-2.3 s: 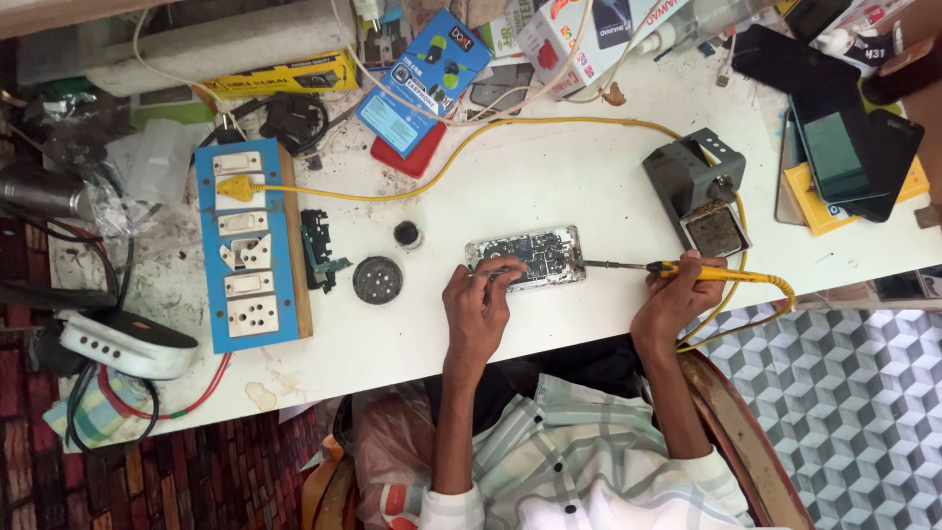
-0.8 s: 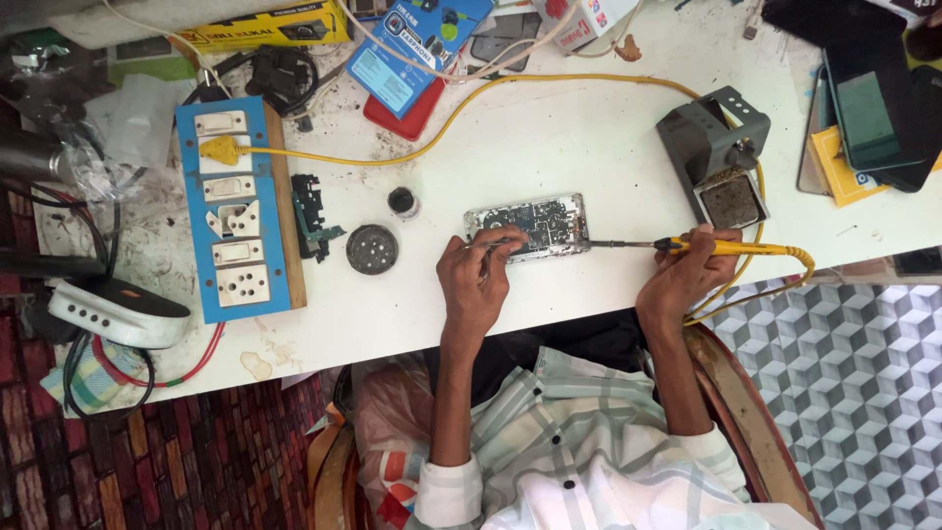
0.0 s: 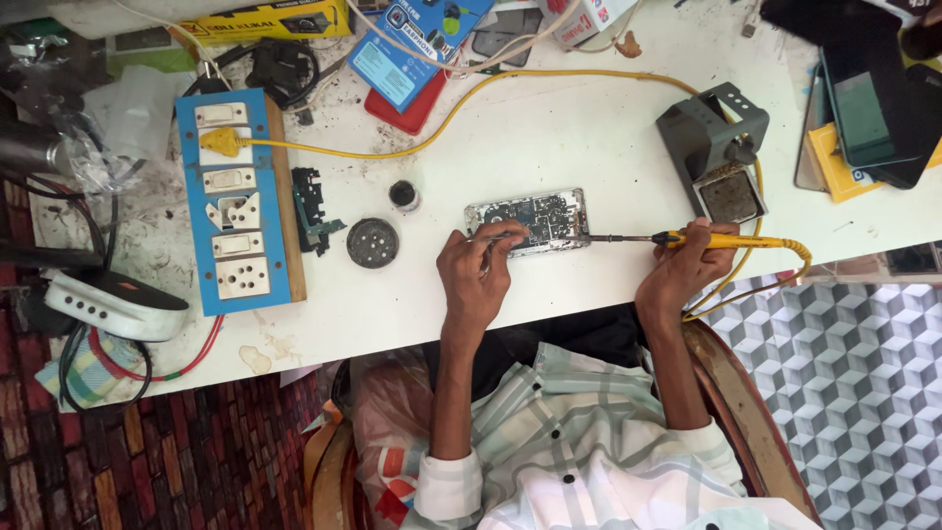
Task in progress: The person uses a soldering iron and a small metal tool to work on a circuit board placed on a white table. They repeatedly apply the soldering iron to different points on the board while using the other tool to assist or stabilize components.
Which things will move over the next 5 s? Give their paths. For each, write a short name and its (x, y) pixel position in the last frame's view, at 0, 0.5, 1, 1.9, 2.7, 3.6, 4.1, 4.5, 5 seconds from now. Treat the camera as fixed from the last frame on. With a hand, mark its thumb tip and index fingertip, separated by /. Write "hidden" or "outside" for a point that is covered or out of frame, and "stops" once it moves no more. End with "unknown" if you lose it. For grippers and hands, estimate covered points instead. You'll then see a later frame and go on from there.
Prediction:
left hand: (508, 235)/(515, 242) (515, 237)/(523, 234) (515, 237)/(523, 237) (514, 235)/(523, 240) (514, 236)/(518, 240) (515, 233)/(522, 236) (512, 226)/(519, 230) (524, 230)/(525, 224) (517, 227)/(517, 215)
right hand: (703, 220)/(697, 238) (699, 217)/(692, 232) (697, 216)/(691, 229) (701, 215)/(692, 236) (714, 219)/(702, 232) (727, 223)/(711, 232) (721, 217)/(703, 233) (719, 221)/(699, 233) (714, 221)/(702, 234)

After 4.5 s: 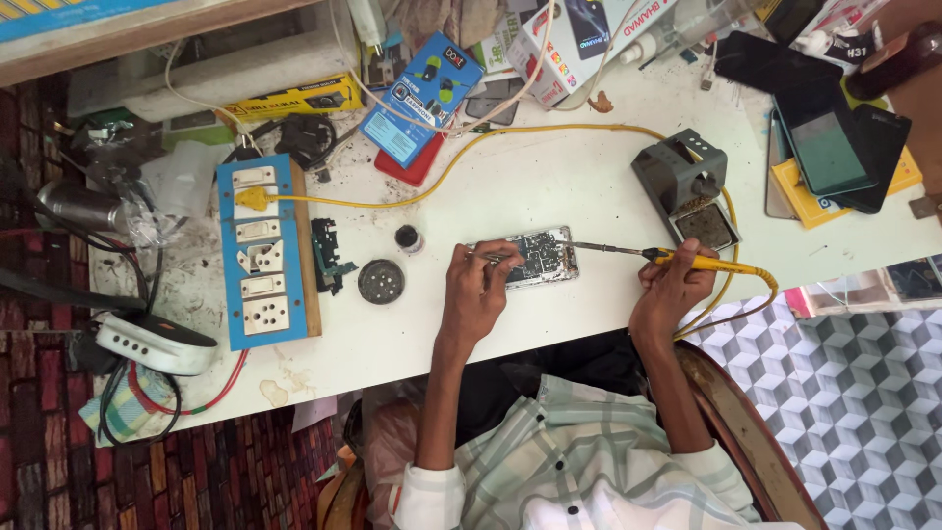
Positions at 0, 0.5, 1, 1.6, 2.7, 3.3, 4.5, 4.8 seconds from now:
thin metal tweezers: (487, 256) (485, 254) (485, 255) (486, 255) (486, 259) (484, 259) (487, 259) (465, 258)
left hand: (511, 262)/(512, 256) (505, 259)/(504, 249) (505, 257)/(504, 249) (504, 257)/(500, 262) (503, 257)/(492, 275) (501, 258)/(490, 272) (506, 256)/(510, 259) (491, 256)/(495, 242)

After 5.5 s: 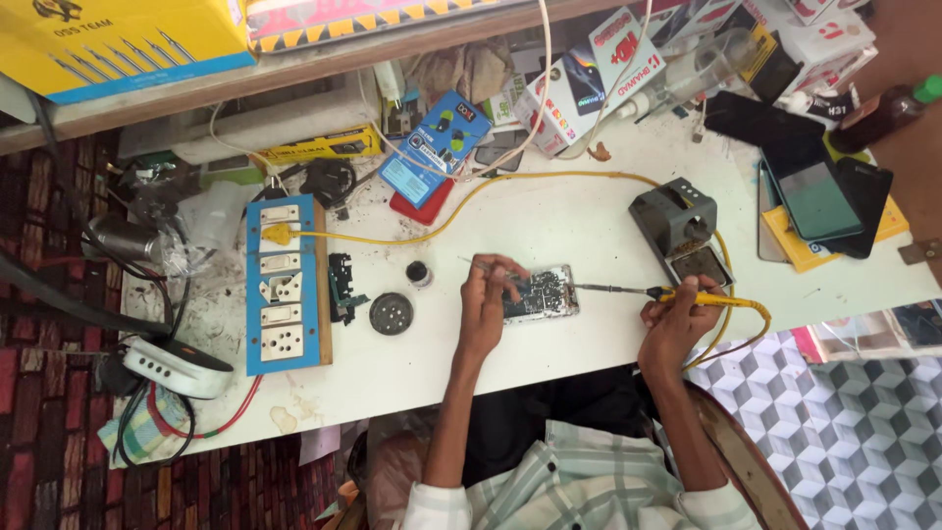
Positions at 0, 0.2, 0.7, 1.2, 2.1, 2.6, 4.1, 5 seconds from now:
thin metal tweezers: (486, 272) (475, 281) (476, 288) (487, 287) (494, 289) (487, 285) (500, 289) (496, 290)
left hand: (500, 264)/(510, 267) (489, 275)/(499, 271) (490, 284)/(505, 281) (503, 287)/(513, 281) (504, 287)/(512, 279) (495, 283)/(505, 277) (513, 292)/(519, 294) (508, 292)/(514, 286)

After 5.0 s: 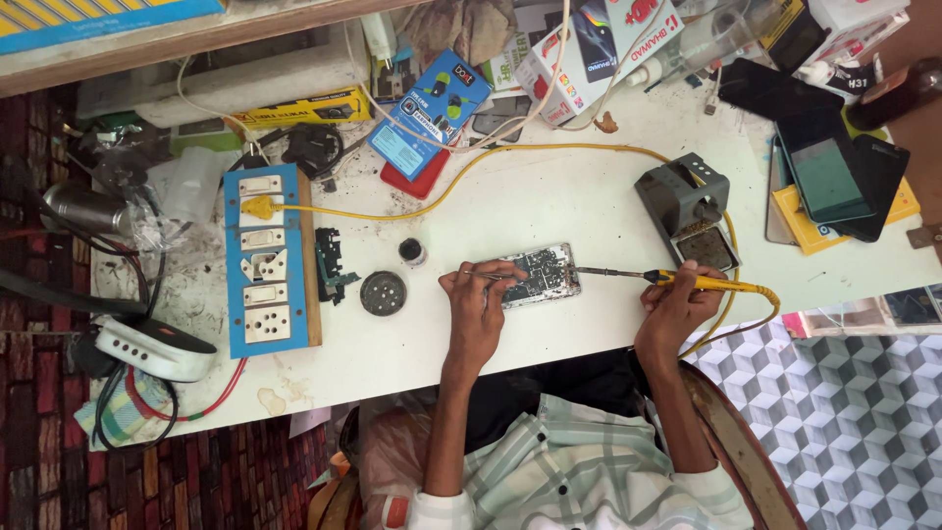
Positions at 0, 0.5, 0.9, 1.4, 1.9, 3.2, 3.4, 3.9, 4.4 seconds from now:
left hand: (504, 278)/(511, 271) (505, 274)/(509, 276) (504, 273)/(511, 262) (504, 275)/(513, 270) (505, 276)/(505, 263) (512, 285)/(513, 274) (509, 286)/(513, 276) (504, 285)/(509, 287) (504, 287)/(504, 291)

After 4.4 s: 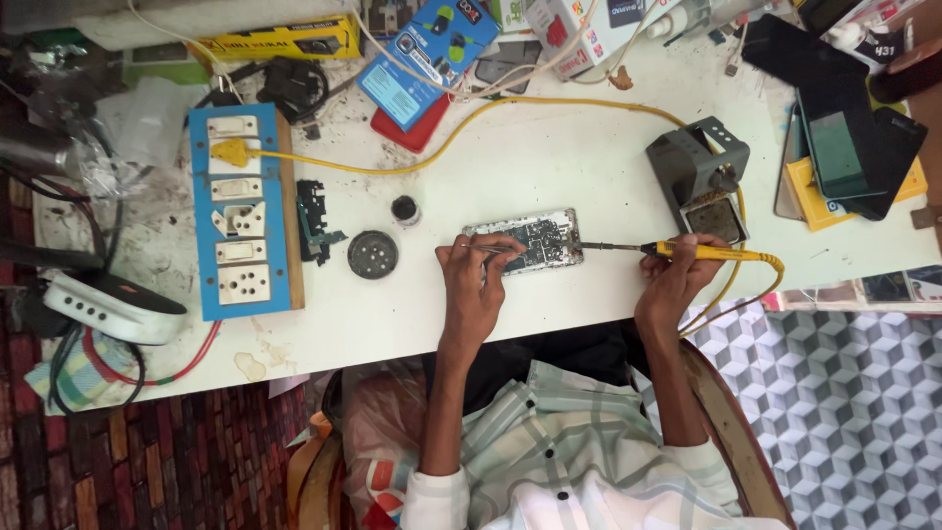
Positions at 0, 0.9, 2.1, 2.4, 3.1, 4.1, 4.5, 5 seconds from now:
left hand: (504, 252)/(504, 256) (507, 251)/(506, 256) (512, 256)/(515, 258) (513, 254)/(518, 259) stops

